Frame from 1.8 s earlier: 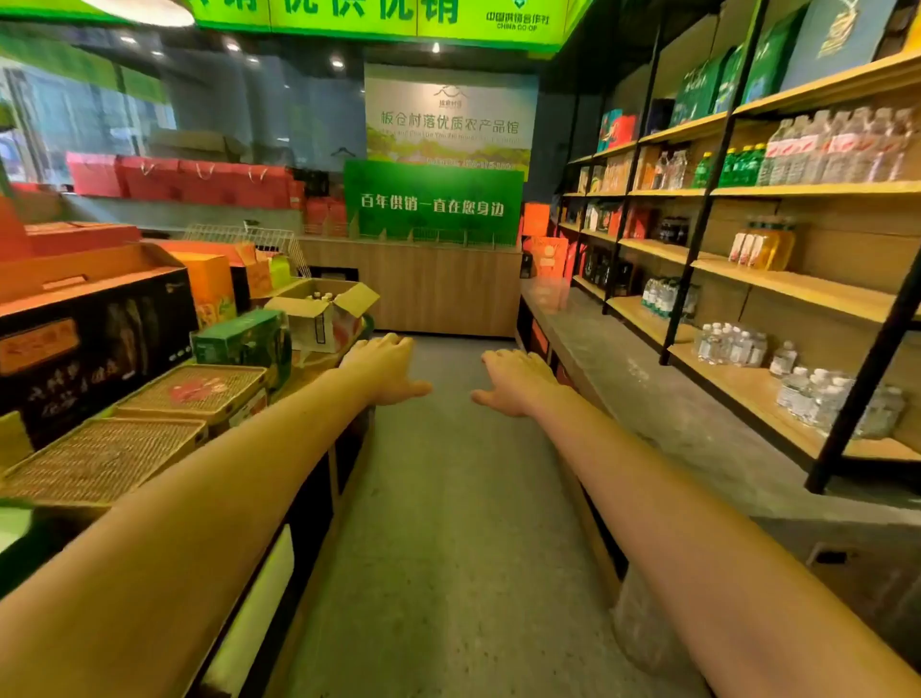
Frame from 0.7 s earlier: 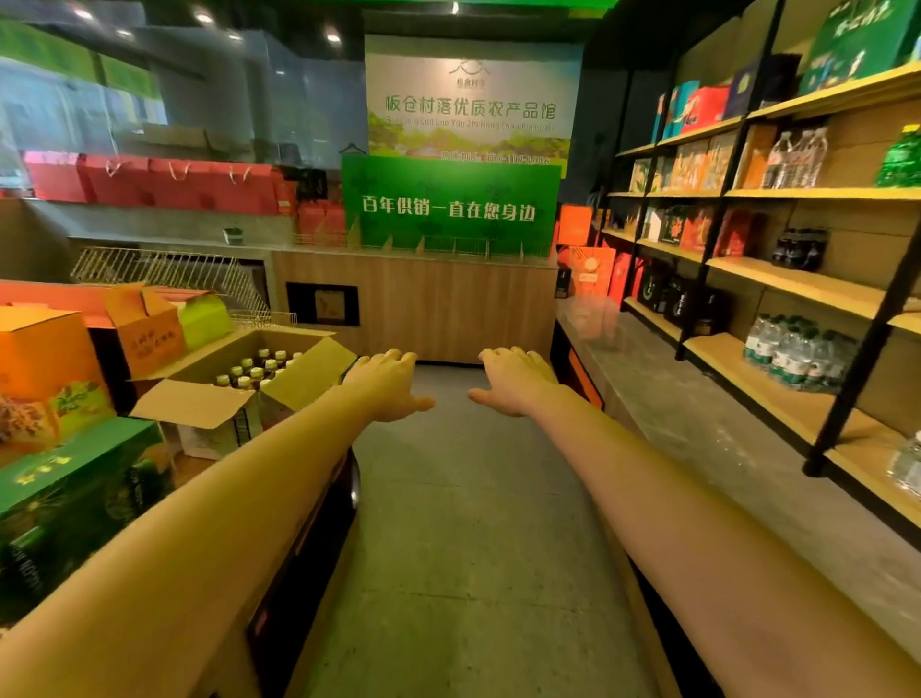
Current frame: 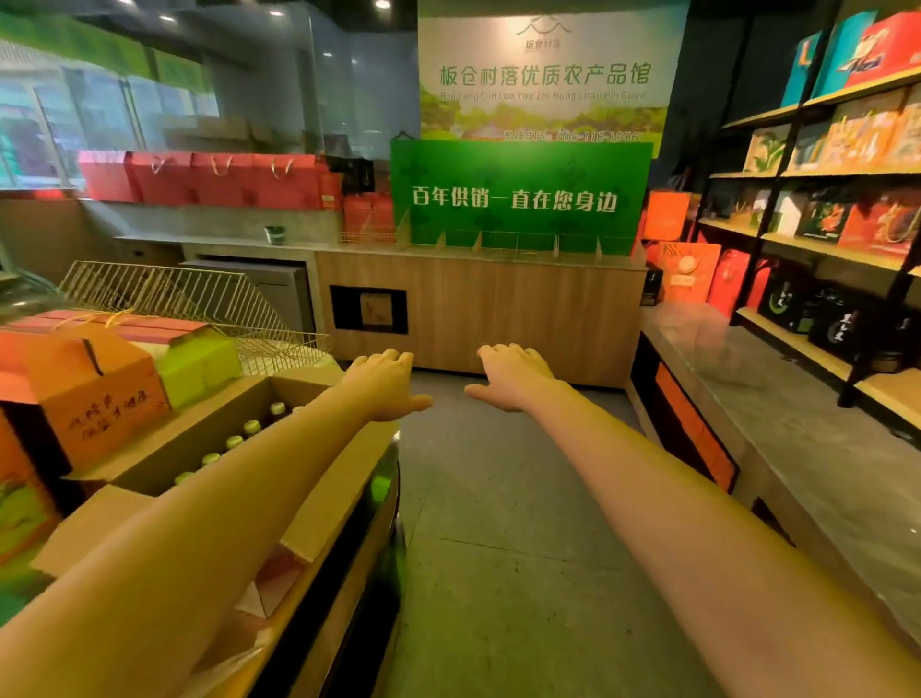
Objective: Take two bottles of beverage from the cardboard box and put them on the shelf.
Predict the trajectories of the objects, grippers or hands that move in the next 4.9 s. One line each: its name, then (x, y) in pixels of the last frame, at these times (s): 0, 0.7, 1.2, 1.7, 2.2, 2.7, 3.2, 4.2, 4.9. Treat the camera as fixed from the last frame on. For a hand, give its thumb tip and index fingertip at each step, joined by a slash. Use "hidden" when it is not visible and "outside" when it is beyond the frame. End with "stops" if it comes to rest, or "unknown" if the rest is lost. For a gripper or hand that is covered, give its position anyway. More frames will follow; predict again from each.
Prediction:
Nescafe coffee bottle: hidden hidden (193, 494) (193, 494) (196, 494) (198, 496) (175, 404) (295, 309) (682, 319)
Nescafe coffee bottle: hidden hidden (217, 478) (217, 478) (222, 476) (223, 477) (196, 386) (335, 308) (762, 343)
left hand: (434, 398)/(409, 352) (270, 392)/(229, 377) (205, 445)/(168, 436) (200, 473)/(170, 481) (209, 490)/(180, 492) (208, 490)/(187, 493) (170, 388)/(152, 386) (303, 294)/(304, 283) (722, 293)/(730, 290)
right hand: (464, 386)/(482, 355) (289, 384)/(285, 363) (226, 443)/(209, 429) (205, 470)/(198, 462) (214, 483)/(207, 479) (215, 482)/(208, 477) (183, 384)/(173, 376) (325, 291)/(321, 286) (777, 309)/(779, 304)

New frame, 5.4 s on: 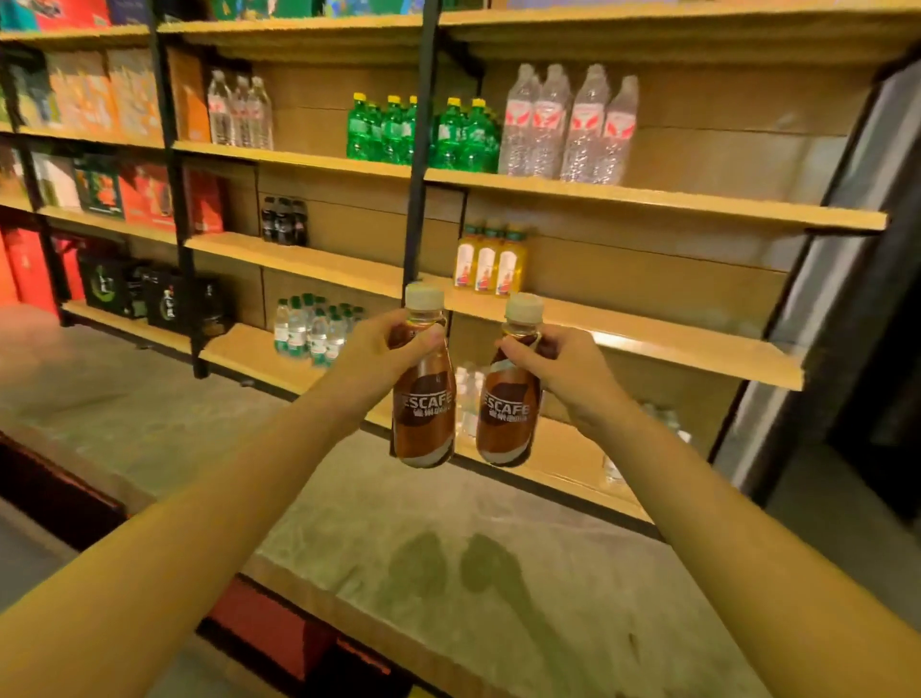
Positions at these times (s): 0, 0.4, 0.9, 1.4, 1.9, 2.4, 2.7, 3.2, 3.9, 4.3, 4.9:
Nescafe coffee bottle: (423, 381) (558, 340) (547, 287) (555, 280) (560, 283) (562, 287) (564, 285) (564, 281) (564, 272) (564, 272) hidden
Nescafe coffee bottle: (509, 386) (629, 352) (590, 290) (586, 284) (588, 288) (590, 292) (589, 291) (589, 287) (585, 277) (585, 277) hidden
left hand: (443, 327)/(449, 322) (579, 303)/(580, 302) (561, 260)/(563, 258) (567, 257)/(569, 253) (572, 262)/(575, 257) (565, 309)/(551, 301) (567, 304)/(551, 300) (567, 302)/(549, 293) (501, 277)/(483, 260) (389, 300)/(354, 281) outside
right hand: (501, 339)/(498, 339) (624, 317)/(620, 315) (588, 265)/(588, 265) (585, 261)/(586, 261) (587, 268)/(587, 268) (570, 315)/(584, 319) (573, 311)/(587, 314) (573, 307)/(589, 309) (510, 277)/(523, 267) (405, 307)/(412, 292) outside

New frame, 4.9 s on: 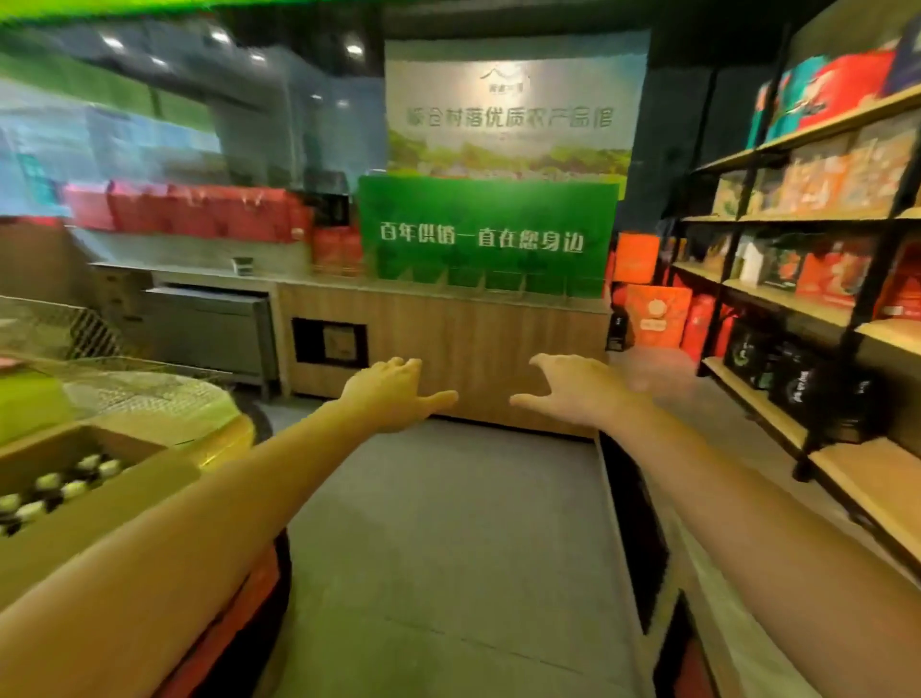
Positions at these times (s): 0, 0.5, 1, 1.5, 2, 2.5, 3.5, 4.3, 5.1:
Nescafe coffee bottle: hidden hidden (12, 516) (12, 516) (13, 517) (15, 518) outside (179, 309) outside
Nescafe coffee bottle: hidden hidden (51, 490) (51, 490) (51, 494) (56, 500) (8, 337) (229, 314) outside
left hand: (443, 387)/(405, 353) (62, 362)/(27, 342) outside (8, 478)/outside (27, 515)/(7, 516) (33, 515)/(18, 517) outside (196, 284)/(202, 281) outside
right hand: (491, 392)/(514, 355) (133, 354)/(164, 328) (31, 373)/(42, 355) (42, 468)/(41, 457) (40, 503)/(51, 494) (42, 515)/(51, 507) outside (229, 292)/(232, 290) outside

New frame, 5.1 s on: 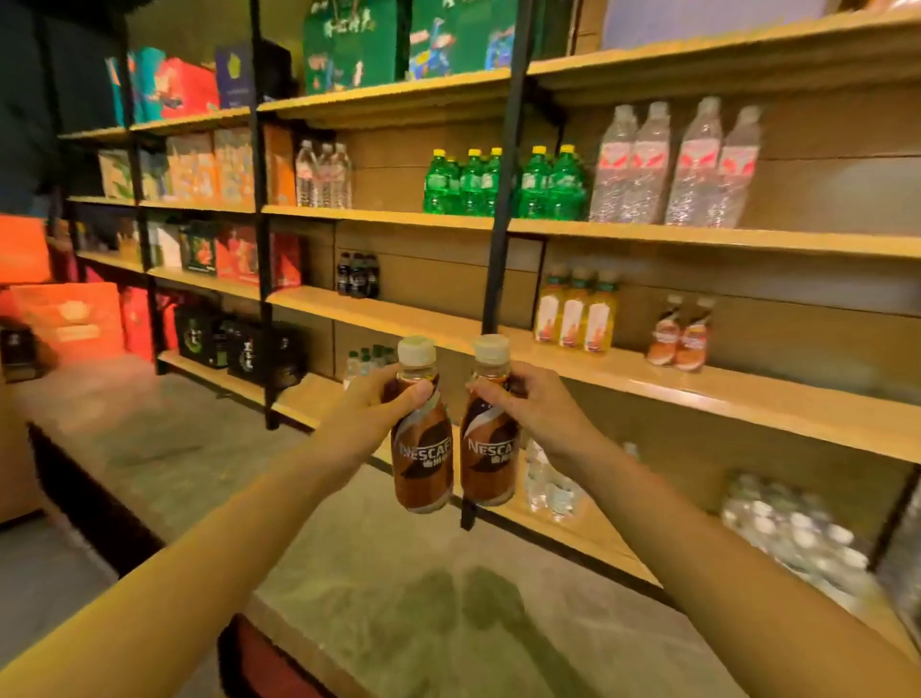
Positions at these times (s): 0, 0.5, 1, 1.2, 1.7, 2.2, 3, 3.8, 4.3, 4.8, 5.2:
Nescafe coffee bottle: (422, 430) (618, 374) (648, 333) (655, 332) (664, 334) (665, 337) (667, 334) (657, 331) (657, 331) hidden hidden
Nescafe coffee bottle: (489, 426) (664, 383) (694, 340) (695, 340) (695, 340) (697, 344) (697, 338) (688, 326) hidden hidden hidden
left hand: (432, 383)/(441, 382) (629, 343)/(632, 343) (660, 312)/(664, 309) (670, 310)/(673, 310) (678, 317)/(679, 316) (669, 366)/(651, 365) (670, 363)/(649, 358) (608, 343)/(592, 319) (428, 378)/(390, 355) outside unknown
right hand: (471, 381)/(466, 374) (658, 351)/(655, 347) (696, 314)/(699, 315) (696, 316)/(699, 318) (693, 319)/(700, 318) (679, 366)/(695, 375) (681, 362)/(701, 371) (610, 348)/(626, 330) (444, 378)/(447, 347) outside unknown

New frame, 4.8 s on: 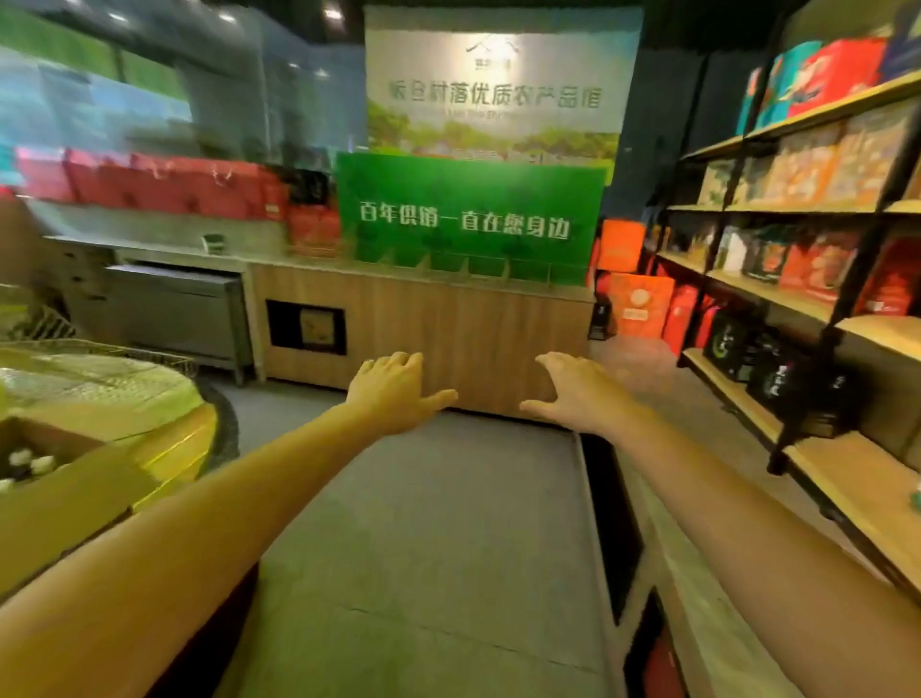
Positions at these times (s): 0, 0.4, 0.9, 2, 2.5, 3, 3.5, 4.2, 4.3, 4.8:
Nescafe coffee bottle: hidden hidden outside outside outside outside outside outside outside (194, 291)
Nescafe coffee bottle: hidden hidden outside outside outside outside outside outside outside (283, 304)
left hand: (456, 390)/(418, 353) (133, 369)/(95, 337) outside outside outside outside outside outside outside (222, 259)/(225, 255)
right hand: (515, 403)/(535, 352) (191, 361)/(212, 318) outside outside outside outside outside outside outside (279, 264)/(269, 262)

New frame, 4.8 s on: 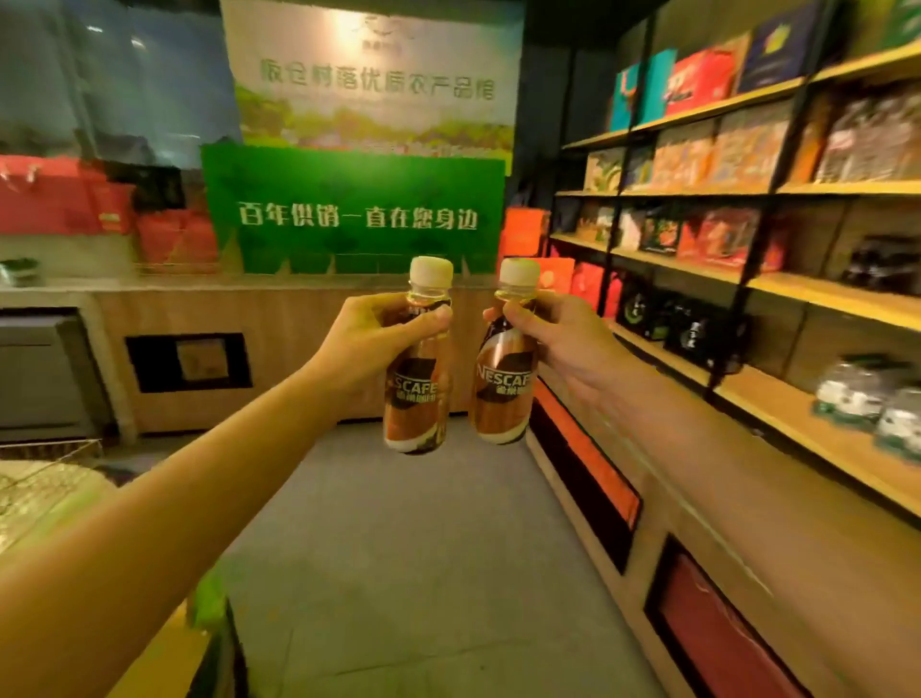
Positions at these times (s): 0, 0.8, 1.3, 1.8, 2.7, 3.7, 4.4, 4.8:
Nescafe coffee bottle: (419, 363) outside outside outside outside outside outside outside
Nescafe coffee bottle: (507, 357) outside outside outside outside outside outside outside
left hand: (445, 312)/(448, 306) outside outside outside outside outside outside outside
right hand: (500, 307)/(490, 306) outside outside outside outside outside outside outside

